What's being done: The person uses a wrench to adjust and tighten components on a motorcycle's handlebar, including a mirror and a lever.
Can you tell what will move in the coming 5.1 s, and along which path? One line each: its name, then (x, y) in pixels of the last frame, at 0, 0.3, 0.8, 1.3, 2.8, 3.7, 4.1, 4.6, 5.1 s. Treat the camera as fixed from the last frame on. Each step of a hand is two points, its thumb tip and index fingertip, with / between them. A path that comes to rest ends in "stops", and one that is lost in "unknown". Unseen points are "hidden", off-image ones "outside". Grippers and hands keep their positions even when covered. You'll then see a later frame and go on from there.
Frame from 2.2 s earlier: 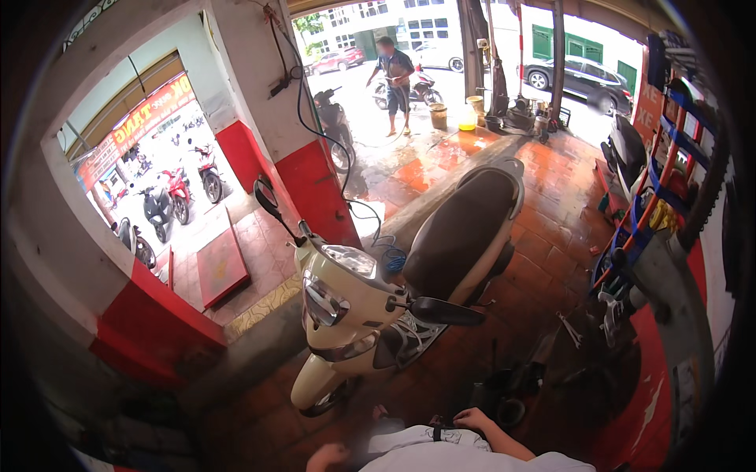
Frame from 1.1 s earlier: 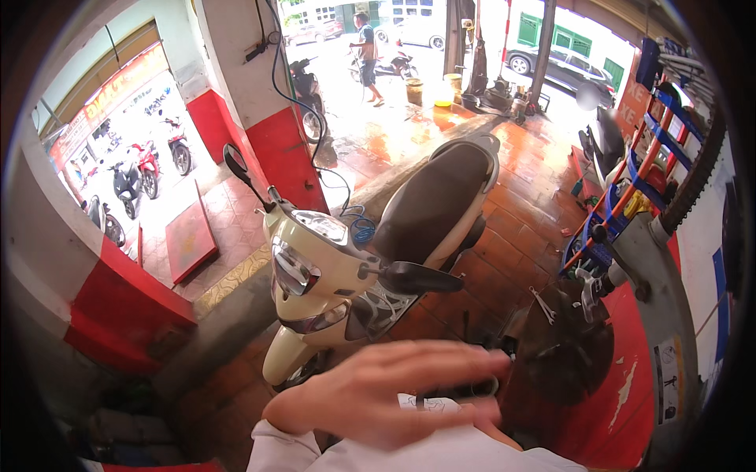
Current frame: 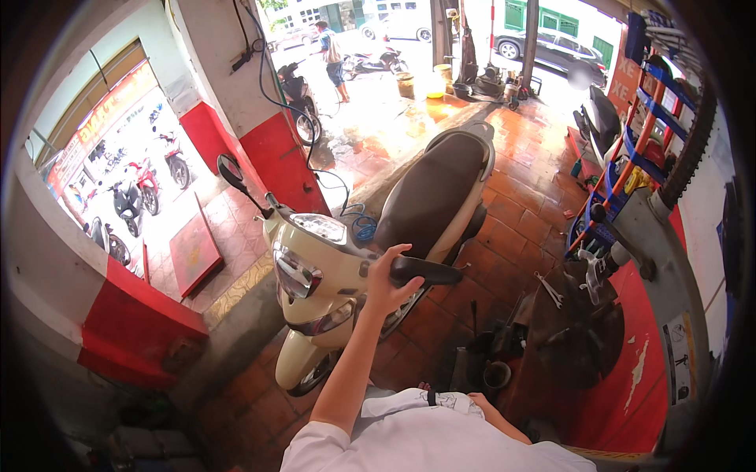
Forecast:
left hand: (421, 278)/(410, 246) (415, 279)/(412, 244) (381, 268)/(370, 259) (390, 263)/(383, 253) (374, 269)/(371, 267) (377, 270)/(375, 272) (374, 268)/(375, 267) (375, 270)/(374, 267) (380, 272)/(380, 268)
right hand: (461, 396)/(461, 399) (461, 393)/(461, 396) (461, 389)/(461, 392) (468, 394)/(468, 397) (386, 272)/(385, 266) (386, 261)/(382, 263) (392, 268)/(388, 268) (383, 256)/(379, 258) (390, 255)/(385, 256)

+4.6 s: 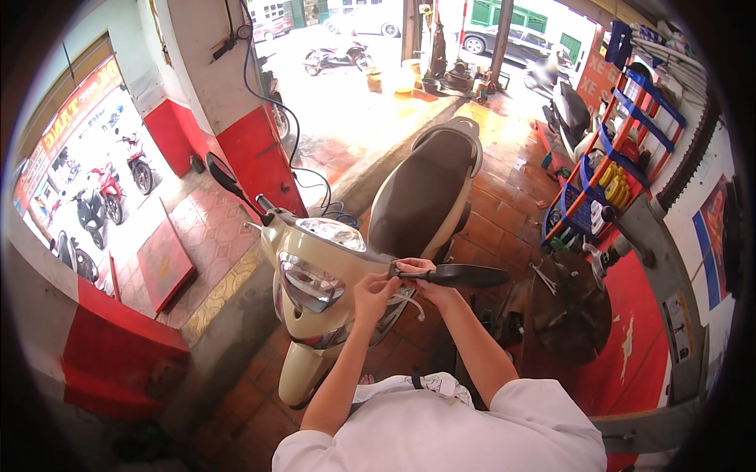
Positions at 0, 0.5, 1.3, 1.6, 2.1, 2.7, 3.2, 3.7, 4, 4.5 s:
black rear-view mirror: (468, 276) (468, 276) (471, 278) (471, 276) (474, 269) (472, 273) (468, 279) (459, 280) (453, 284) (444, 296)
left hand: (396, 279)/(392, 274) (402, 280)/(399, 275) (404, 285)/(407, 268) (425, 291)/(440, 267) (429, 270)/(426, 266) (438, 281)/(437, 263) (436, 275)/(435, 270) (427, 284)/(426, 276) (426, 276)/(415, 280) (409, 273)/(402, 285)
right hand: (401, 263)/(395, 265) (412, 261)/(405, 263) (423, 277)/(426, 266) (420, 262)/(425, 269) (419, 264)/(432, 274) (434, 286)/(446, 260) (418, 280)/(427, 268) (426, 287)/(432, 269) (508, 311)/(508, 308) (531, 278)/(538, 270)

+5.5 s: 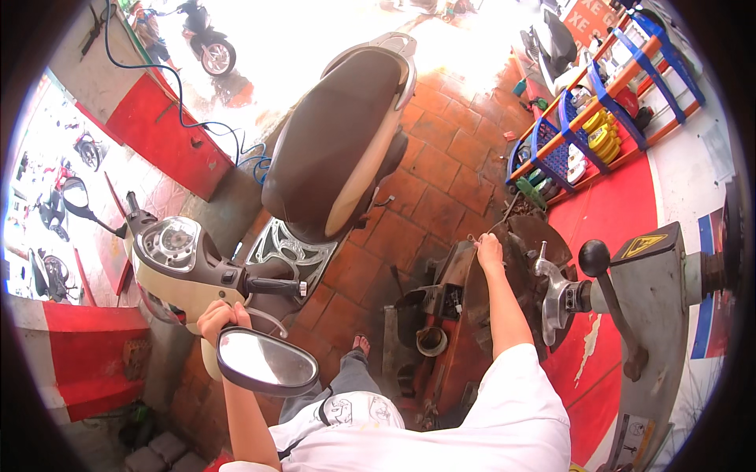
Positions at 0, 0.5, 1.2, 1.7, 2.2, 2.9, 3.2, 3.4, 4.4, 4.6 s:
black rear-view mirror: (268, 361) (269, 360) (276, 355) (286, 346) (283, 360) (278, 366) (278, 360) (281, 360) (285, 337) (285, 337)
silver combination wrench: (475, 242) (473, 242) (444, 235) (354, 205) (329, 143) (323, 141) (326, 143) (305, 151) (261, 322) (254, 347)
silver combination wrench: (476, 244) (475, 245) (441, 240) (346, 211) (325, 150) (317, 143) (317, 138) (307, 142) stops
left hand: (239, 305)/(230, 327) (237, 302)/(226, 324) (243, 300)/(236, 322) (258, 300)/(250, 317) (253, 306)/(245, 328) (248, 310)/(243, 330) (249, 306)/(243, 325) (253, 307)/(245, 327) (198, 282)/(204, 272) (200, 283)/(207, 275)
right hand: (477, 243)/(481, 242) (470, 242)/(476, 238) (468, 227)/(467, 229) (382, 216)/(381, 215) (352, 146)/(352, 148) (339, 148)/(337, 149) (342, 150)/(340, 150) (320, 171)/(312, 162) (279, 333)/(272, 326) (268, 351)/(260, 339)

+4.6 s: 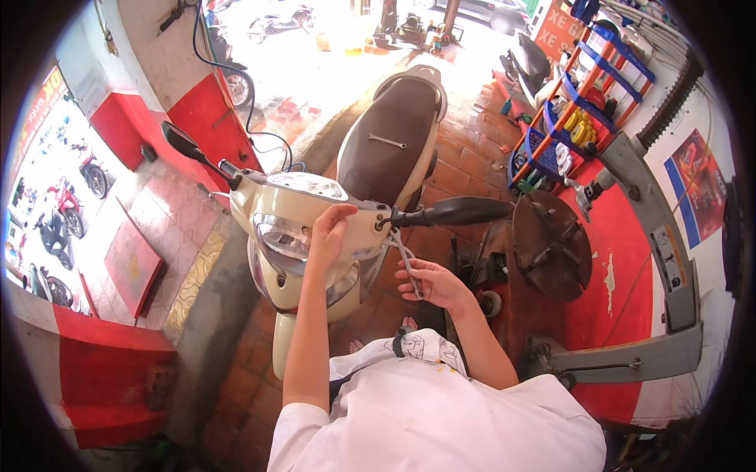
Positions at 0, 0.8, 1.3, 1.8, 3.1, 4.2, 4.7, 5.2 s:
silver combination wrench: (406, 263) (390, 260) (400, 238) (397, 234) (398, 234) (411, 248) (457, 247) (470, 234)
left hand: (343, 220)/(354, 210) (345, 210)/(357, 213) (346, 210)/(358, 214) (353, 214)/(360, 216) (403, 263)/(396, 268) (401, 233)/(401, 232) (386, 230)/(373, 226) (385, 228)/(379, 213)
right hand: (414, 270)/(402, 265) (400, 272)/(390, 270) (407, 243)/(404, 252) (399, 242)/(403, 251) (404, 239)/(403, 251) (409, 242)/(414, 260) (450, 243)/(454, 231) (458, 245)/(465, 228)

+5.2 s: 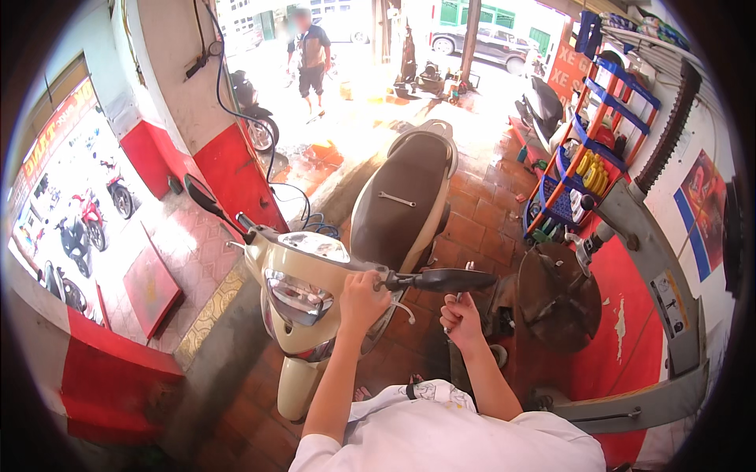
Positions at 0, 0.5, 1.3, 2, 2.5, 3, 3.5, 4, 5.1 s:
black rear-view mirror: (455, 281) (442, 315) (423, 223) (443, 235) (354, 211) (326, 296) (448, 282) (328, 230) (344, 213)
silver combination wrench: (461, 296) (460, 298) (413, 278) (425, 273) (407, 272) stops
left hand: (382, 289)/(377, 275) (414, 305)/(414, 281) (415, 258)/(403, 252) (422, 257)/(410, 257) (381, 239)/(377, 248) (366, 273)/(368, 280) (425, 282)/(418, 278) (365, 240)/(365, 254) (376, 232)/(370, 241)
right hand: (448, 306)/(456, 290) (443, 316)/(447, 311) (410, 275)/(407, 275) stops

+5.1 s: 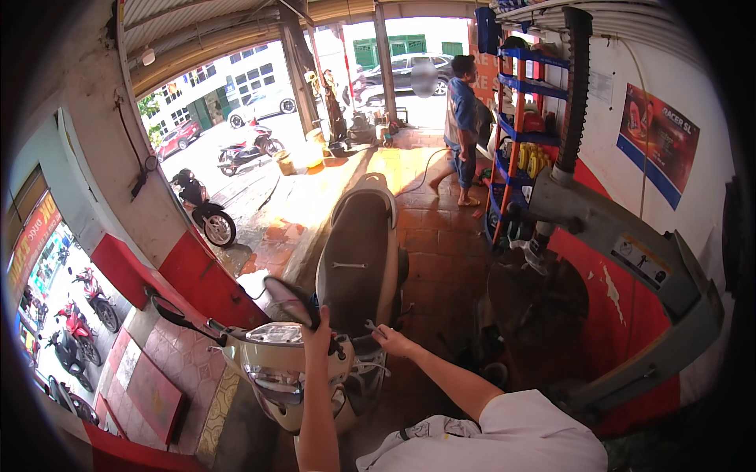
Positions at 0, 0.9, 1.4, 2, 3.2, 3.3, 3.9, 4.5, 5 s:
black rear-view mirror: (291, 302) (282, 360) (279, 316) (305, 292) (397, 318) (397, 317) (391, 378) (392, 379) (356, 387)
left hand: (325, 309)/(325, 317) (315, 336)/(315, 343) (324, 316)/(317, 329) (346, 320)/(325, 320) (379, 339)/(372, 335) (379, 336)/(373, 331) (381, 351)/(368, 359) (379, 347)/(369, 359) (367, 345)/(356, 359)

